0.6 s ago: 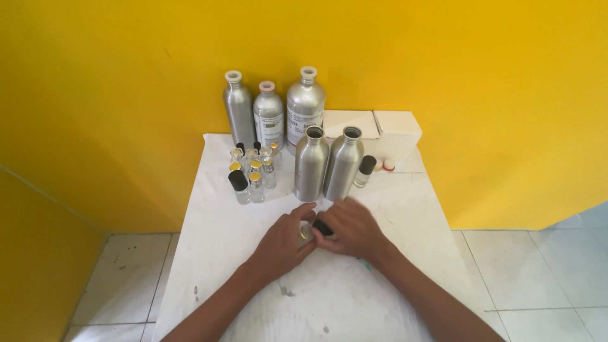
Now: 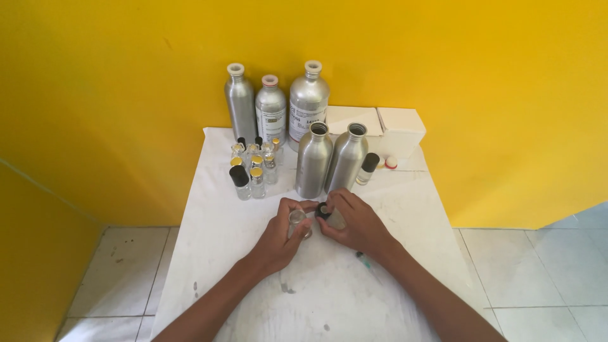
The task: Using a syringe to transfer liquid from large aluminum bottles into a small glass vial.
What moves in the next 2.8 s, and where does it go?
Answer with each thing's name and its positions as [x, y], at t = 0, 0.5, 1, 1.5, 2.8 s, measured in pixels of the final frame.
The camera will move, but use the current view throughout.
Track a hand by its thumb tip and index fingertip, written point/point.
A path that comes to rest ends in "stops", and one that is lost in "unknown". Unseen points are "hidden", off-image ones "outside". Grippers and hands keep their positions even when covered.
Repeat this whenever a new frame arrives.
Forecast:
syringe with green needle hub: [359, 254] [359, 254] [369, 191] [409, 78] [365, 105]
right hand: [319, 220]/[330, 211] [334, 223]/[350, 206] [370, 181]/[355, 177] [451, 39]/[428, 42] [382, 79]/[367, 85]

